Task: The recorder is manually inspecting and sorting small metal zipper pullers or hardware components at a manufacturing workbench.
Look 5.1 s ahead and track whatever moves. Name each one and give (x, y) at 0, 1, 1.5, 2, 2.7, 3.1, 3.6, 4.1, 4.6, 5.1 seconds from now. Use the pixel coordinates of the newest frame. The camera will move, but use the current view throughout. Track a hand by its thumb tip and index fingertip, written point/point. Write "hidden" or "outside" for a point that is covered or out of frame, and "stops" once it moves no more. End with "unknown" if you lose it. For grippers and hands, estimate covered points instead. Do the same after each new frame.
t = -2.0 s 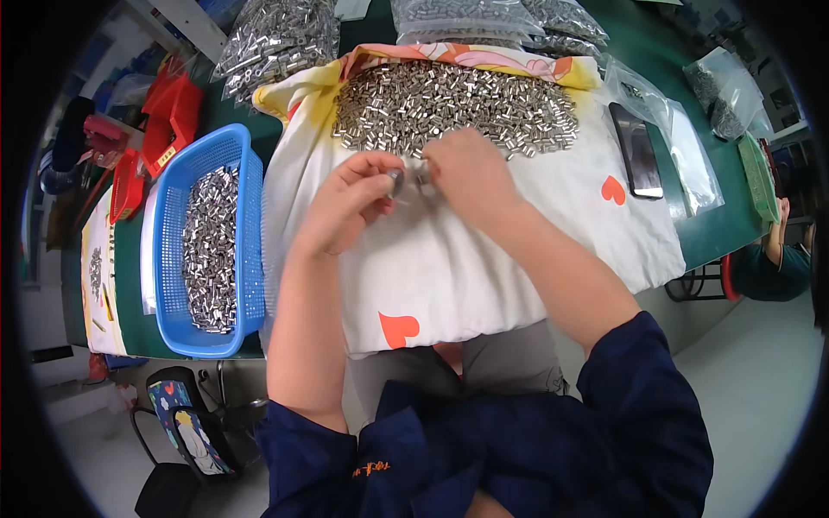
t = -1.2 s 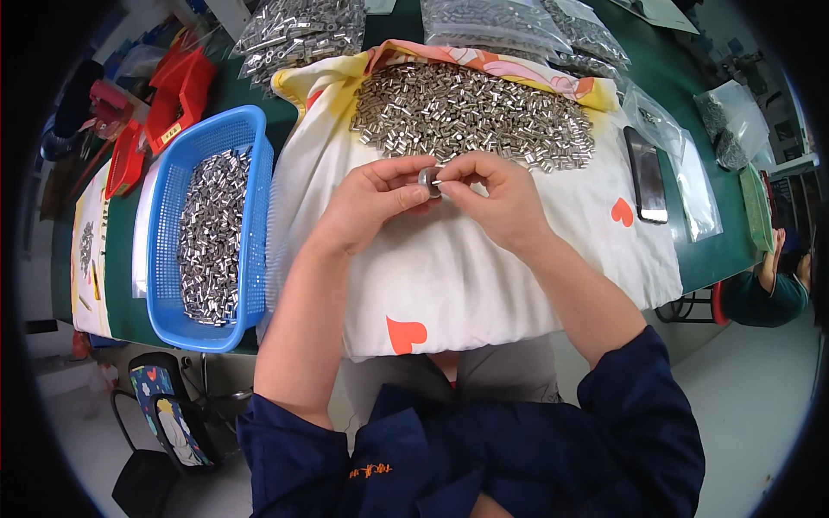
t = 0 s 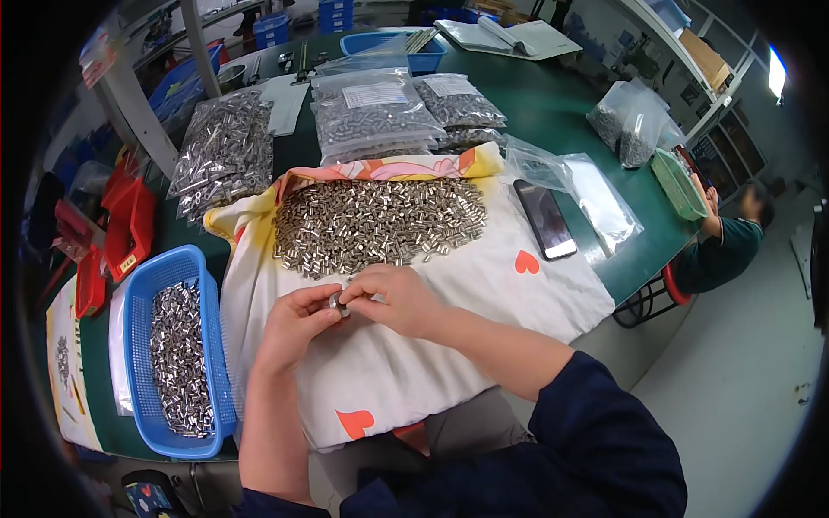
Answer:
round steel ring gauge: (338, 304) (342, 293) (347, 299) (350, 310) (344, 300) (342, 304) (346, 314) stops
small metal sleeve: (343, 307) (346, 302) (347, 300) (352, 308) (375, 378) stops
small metal sleeve: hidden hidden hidden hidden (357, 285) (349, 302) (353, 312) (362, 351) stops
left hand: (336, 312)/(340, 286) (338, 304)/(340, 277) (348, 312)/(349, 287) (351, 322)/(351, 299) (350, 315)/(348, 291) (347, 319)/(344, 293) (349, 327)/(350, 301) (349, 326)/(351, 301) (346, 331)/(347, 305) (355, 329)/(357, 303)
right hand: (354, 307)/(351, 300) (370, 282)/(363, 276) (363, 300)/(358, 292) (365, 305)/(363, 300) (366, 285)/(362, 280) (358, 306)/(355, 299) (361, 312)/(355, 305) outside outside (379, 211)/(374, 242)

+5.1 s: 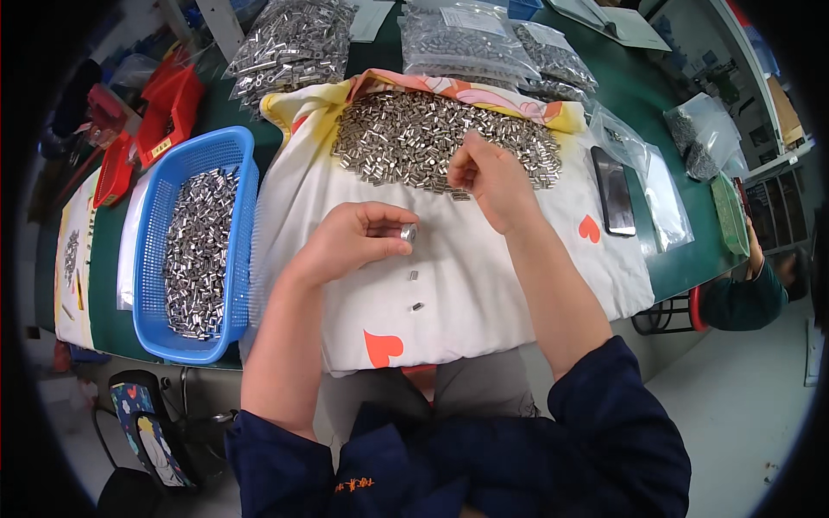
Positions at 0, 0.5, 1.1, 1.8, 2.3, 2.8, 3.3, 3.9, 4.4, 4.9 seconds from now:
round steel ring gauge: (408, 233) (409, 229) (407, 223) (401, 210) (406, 216) (396, 195) (397, 197) (399, 204) (400, 210) (408, 221)
small metal sleeve: hidden hidden hidden (407, 212) (404, 265) stops
small metal sleeve: hidden hidden hidden hidden hidden hidden (420, 188) (404, 205) (404, 212) (346, 284)
left hand: (408, 249)/(415, 223) (409, 244)/(414, 219) (408, 239)/(413, 214) (401, 223)/(402, 198) (403, 229)/(408, 203) (393, 204)/(395, 183) (395, 206)/(397, 185) (398, 215)/(400, 190) (399, 223)/(402, 198) (408, 235)/(414, 210)
right hand: (467, 132)/(453, 163) (457, 146)/(440, 152) (448, 194)/(447, 192) (420, 212)/(416, 205) (440, 245)/(434, 224) (413, 282)/(409, 265) (438, 190)/(438, 187) (417, 208)/(412, 201) (420, 216)/(418, 209) (428, 189)/(430, 184)

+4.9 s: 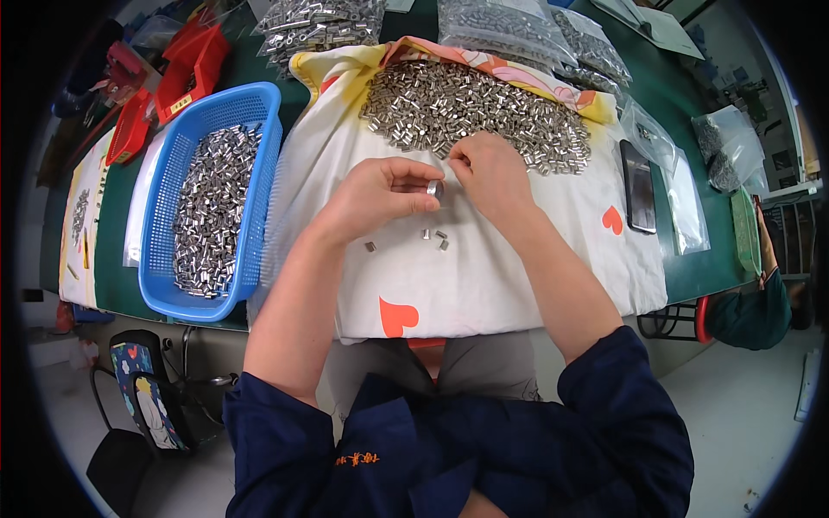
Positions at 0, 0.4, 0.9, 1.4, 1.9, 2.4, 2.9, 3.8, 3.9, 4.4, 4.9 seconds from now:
round steel ring gauge: (434, 190) (427, 176) (427, 177) (433, 186) (433, 186) (426, 172) (424, 174) (431, 180) (430, 178) (426, 175) (435, 188)
small metal sleeve: (448, 158) (435, 170) (434, 178) (439, 185) (424, 246) stops
small metal sleeve: hidden hidden hidden hidden hidden (433, 170) (431, 175) (425, 254) stops
small metal sleeve: hidden hidden hidden hidden hidden hidden hidden (448, 170) (441, 172) (433, 176) (422, 233)
left hand: (433, 205)/(440, 180) (425, 188)/(429, 163) (428, 190)/(430, 166) (433, 200)/(437, 176) (432, 200)/(437, 176) (423, 183)/(426, 159) (424, 189)/(427, 165) (429, 194)/(434, 171) (428, 192)/(433, 168) (427, 188)/(428, 166) (434, 203)/(436, 180)
right hand: (455, 161)/(457, 156) (449, 173)/(444, 166) (448, 183)/(446, 178) (449, 185)/(445, 177) (457, 170)/(456, 165) (447, 176)/(443, 171) (444, 180)/(441, 174) (462, 171)/(461, 168) (457, 174)/(455, 171) (447, 181)/(447, 174) (470, 154)/(471, 145)

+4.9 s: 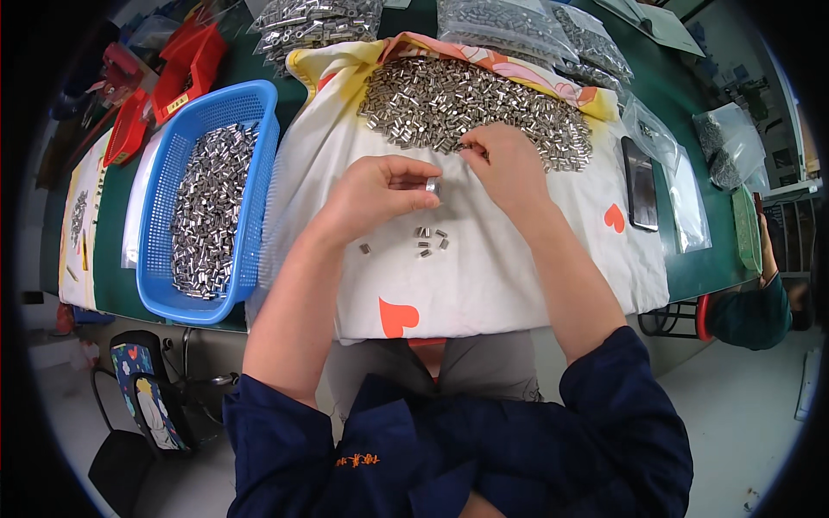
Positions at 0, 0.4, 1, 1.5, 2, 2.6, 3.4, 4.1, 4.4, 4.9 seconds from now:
round steel ring gauge: (433, 186) (427, 177) (422, 169) (431, 191) (427, 180) (426, 174) (423, 178) (428, 182) (426, 174) (423, 172)
small metal sleeve: (462, 146) (454, 150) (427, 170) (412, 238) stops
small metal sleeve: hidden hidden hidden (485, 167) (444, 169) (432, 175) (429, 178) (394, 241) stops
small metal sleeve: hidden hidden hidden hidden hidden hidden hidden (461, 171) (433, 173) (431, 175)
left hand: (432, 202)/(434, 178) (427, 190)/(430, 166) (421, 182)/(425, 157) (430, 202)/(435, 180) (425, 192)/(430, 167) (427, 186)/(427, 165) (425, 192)/(428, 167) (426, 196)/(431, 170) (424, 186)/(426, 161) (423, 184)/(425, 161)
right hand: (468, 151)/(469, 143) (462, 158)/(462, 152) (441, 175)/(440, 168) (492, 170)/(493, 163) (460, 171)/(457, 165) (446, 183)/(444, 176) (446, 184)/(443, 177) (469, 173)/(467, 170) (449, 181)/(444, 175) (443, 180)/(441, 175)

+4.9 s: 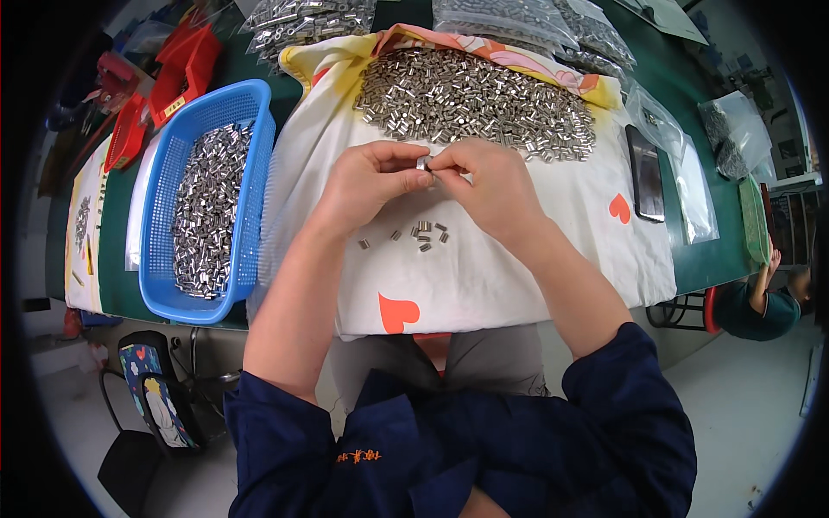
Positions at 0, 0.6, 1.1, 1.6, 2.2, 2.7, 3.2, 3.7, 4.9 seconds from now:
round steel ring gauge: (424, 164) (432, 186) (428, 170) (428, 165) (433, 180) (427, 170) (429, 176) stops
small metal sleeve: (430, 167) (411, 230) (411, 230) (411, 230) hidden hidden hidden hidden hidden
small metal sleeve: hidden (483, 150) (442, 162) (434, 167) (400, 240) (400, 240) (400, 240) hidden hidden
small metal sleeve: hidden hidden hidden hidden (482, 151) (435, 168) (436, 176) (405, 231) hidden
left hand: (424, 177)/(425, 153) (430, 198)/(435, 173) (427, 186)/(430, 159) (426, 180)/(427, 157) (431, 194)/(436, 170) (426, 181)/(429, 157) (428, 187)/(431, 164) stops
right hand: (444, 172)/(441, 166) (494, 149)/(490, 143) (459, 166)/(456, 159) (446, 174)/(443, 166) (493, 150)/(490, 148) (448, 178)/(444, 168) (448, 179)/(447, 168) (479, 160)/(478, 157) (455, 169)/(454, 159)

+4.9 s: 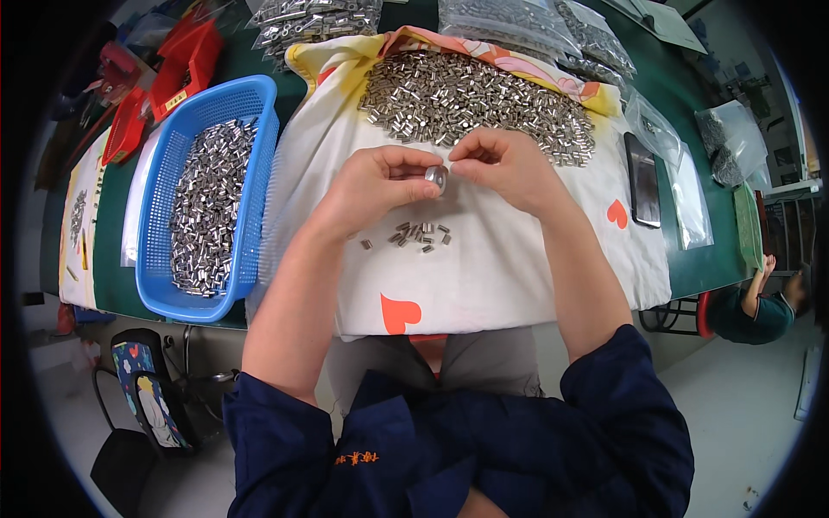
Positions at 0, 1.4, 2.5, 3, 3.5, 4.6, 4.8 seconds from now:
small metal sleeve: hidden hidden (483, 150) (465, 163) (437, 166) hidden hidden
right hand: (459, 171)/(458, 162) (463, 163)/(462, 160) (492, 150)/(492, 144) (476, 162)/(474, 162) (447, 175)/(446, 170) (501, 155)/(501, 152) (496, 155)/(495, 155)

